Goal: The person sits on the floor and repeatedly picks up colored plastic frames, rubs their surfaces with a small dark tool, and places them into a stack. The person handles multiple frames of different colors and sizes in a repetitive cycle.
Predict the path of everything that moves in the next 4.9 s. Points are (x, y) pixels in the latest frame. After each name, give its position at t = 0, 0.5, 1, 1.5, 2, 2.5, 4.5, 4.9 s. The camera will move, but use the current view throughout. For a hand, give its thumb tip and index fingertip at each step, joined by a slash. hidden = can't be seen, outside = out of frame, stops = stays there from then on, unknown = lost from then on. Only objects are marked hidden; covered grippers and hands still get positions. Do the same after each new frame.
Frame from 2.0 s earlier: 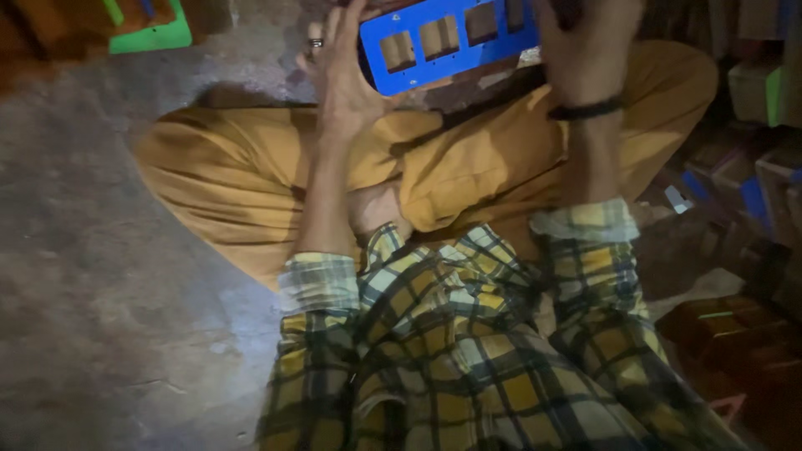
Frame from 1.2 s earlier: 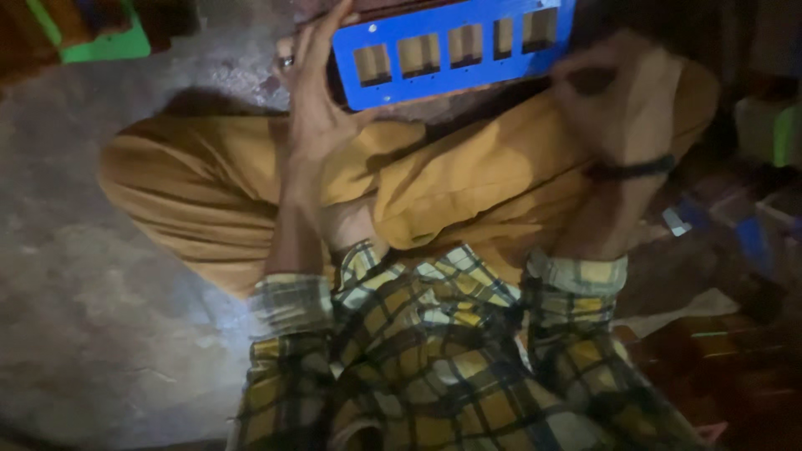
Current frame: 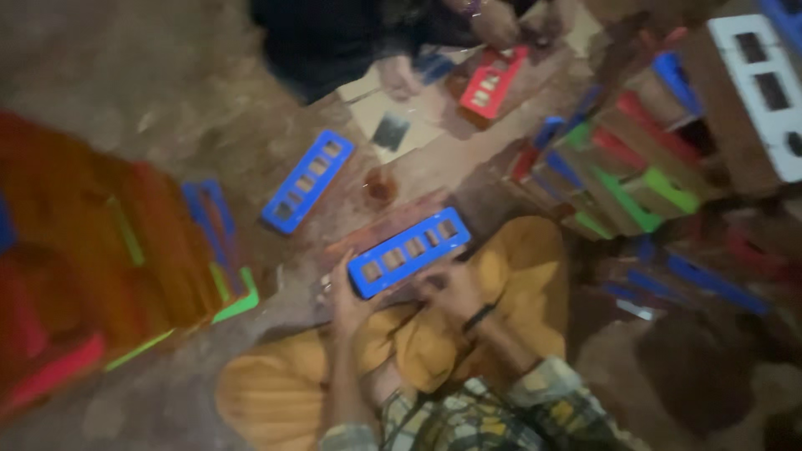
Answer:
blue-faced wooden switch box: (409, 252) (410, 249) (407, 249) (401, 242) (127, 332) outside outside outside
small dark rubbing pad: (436, 282) (398, 287) (451, 250) (463, 250) (475, 250) (473, 251) hidden hidden
left hand: (388, 290)/(350, 251) (379, 289)/(349, 246) (396, 285)/(346, 244) (380, 283)/(334, 258) outside outside unknown
right hand: (424, 285)/(422, 279) (401, 289)/(396, 280) (447, 249)/(444, 241) (462, 265)/(451, 261) (474, 244)/(468, 237) (468, 243)/(461, 238) unknown

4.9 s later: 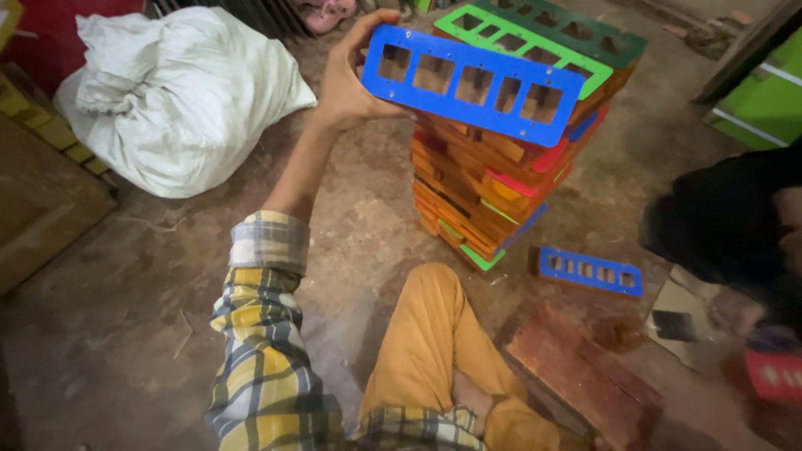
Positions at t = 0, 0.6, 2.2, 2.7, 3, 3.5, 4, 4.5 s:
red-faced wooden switch box: (777, 378) (777, 378) (777, 378) (777, 378) (604, 267) (596, 268) (534, 328) (521, 330)
small dark rubbing pad: hidden hidden outside outside outside outside (628, 344) (619, 344)
left hand: (416, 109)/(396, 16) (408, 118)/(406, 40) unknown
right hand: (600, 432)/(604, 418) (599, 430)/(601, 415) outside/(601, 450) outside outside outside/(615, 450) (624, 350)/(632, 340) (618, 345)/(618, 334)

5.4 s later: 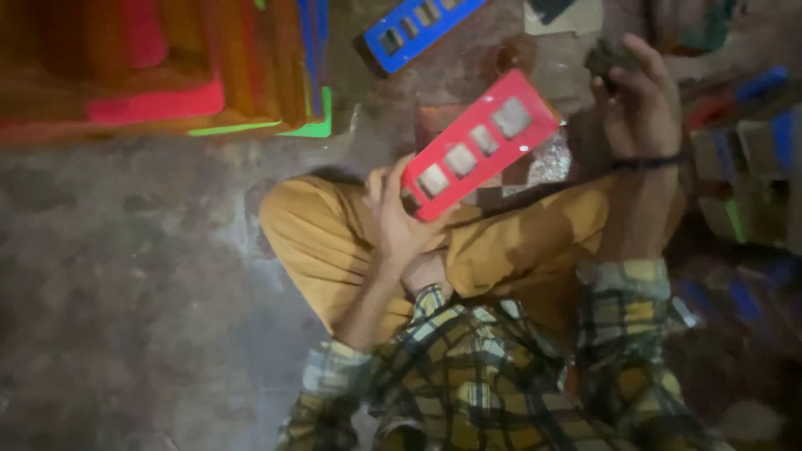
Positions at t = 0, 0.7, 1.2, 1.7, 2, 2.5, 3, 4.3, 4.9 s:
red-faced wooden switch box: (479, 144) (511, 156) (509, 158) (509, 157) (510, 160) (517, 158) (501, 161) (510, 153) (504, 157)
small dark rubbing pad: (605, 65) (492, 189) (524, 192) (593, 184) (498, 195) (452, 161) hidden hidden (596, 127)
left hand: (455, 204)/(413, 157) (468, 176)/(443, 127) (462, 186)/(435, 129) (470, 182)/(442, 130) (463, 188)/(439, 138) (447, 171)/(429, 131) (471, 188)/(436, 132) (438, 155)/(423, 140) (460, 183)/(441, 135)
right hand: (618, 75)/(624, 45) (480, 188)/(481, 173) (509, 182)/(511, 177) (585, 176)/(590, 170) (489, 184)/(487, 174) (451, 160)/(443, 146) (559, 153)/(559, 146) (452, 148)/(448, 140) (580, 125)/(588, 116)

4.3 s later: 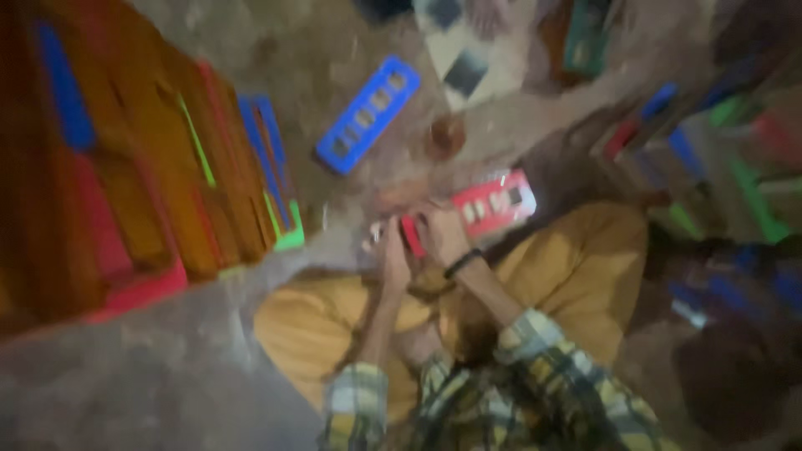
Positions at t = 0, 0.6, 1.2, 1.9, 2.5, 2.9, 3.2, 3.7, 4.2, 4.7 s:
small dark rubbing pad: hidden (540, 171) (535, 219) (446, 256) (518, 225) (484, 234) (456, 242) (417, 252) (427, 247) (414, 256)
left hand: (411, 227)/(395, 217) (437, 250)/(406, 213) (437, 252)/(406, 211) (425, 244)/(403, 212) (439, 249)/(406, 212) (402, 220)/(403, 208) (399, 220)/(401, 206) (412, 229)/(404, 204) (408, 235)/(407, 205) (402, 226)/(404, 204)
right hand: (420, 220)/(415, 214) (525, 172)/(530, 163) (527, 217)/(525, 211) (445, 254)/(445, 246) (508, 221)/(508, 218) (429, 248)/(427, 244) (413, 255)/(413, 251) (416, 255)/(412, 243) (421, 248)/(419, 239) (414, 256)/(409, 246)

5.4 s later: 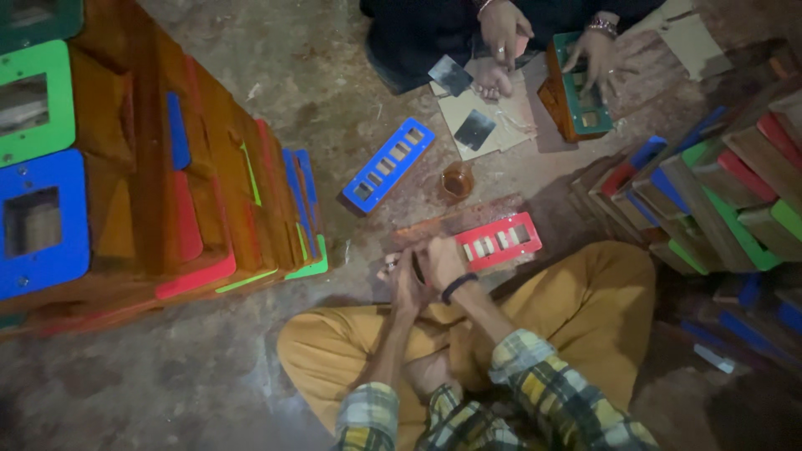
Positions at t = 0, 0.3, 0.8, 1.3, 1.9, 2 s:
left hand: (433, 271)/(421, 245) (454, 282)/(424, 243) (445, 274)/(418, 241) (454, 279)/(424, 243) stops
right hand: (426, 252)/(426, 250) (495, 222)/(492, 215) (450, 246)/(450, 246) (522, 219)/(521, 210) (511, 223)/(499, 214) (525, 222)/(519, 214)

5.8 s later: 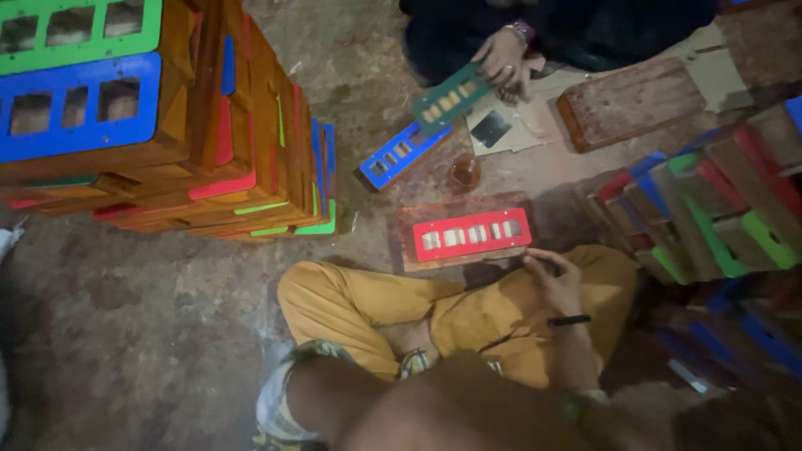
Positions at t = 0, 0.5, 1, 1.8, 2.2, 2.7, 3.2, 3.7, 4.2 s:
red-faced wooden switch box: (472, 234) (473, 240) (477, 251) (481, 255) (478, 255) (480, 253) stops
small dark rubbing pad: (544, 264) (574, 243) (552, 223) (544, 267) (522, 253) (526, 250) (457, 263) (445, 271) (461, 271)
left hand: outside (444, 269)/(418, 211) (443, 273)/(422, 226) (444, 273)/(423, 234) (441, 279)/(424, 236) (445, 272)/(424, 233) (439, 261)/(425, 227) stops
right hand: (528, 261)/(530, 252) (560, 241)/(564, 229) (535, 219)/(541, 212) (529, 262)/(532, 253) (515, 246)/(517, 242) (506, 250)/(507, 243) (450, 264)/(451, 253) (442, 264)/(445, 256) (452, 265)/(453, 255)

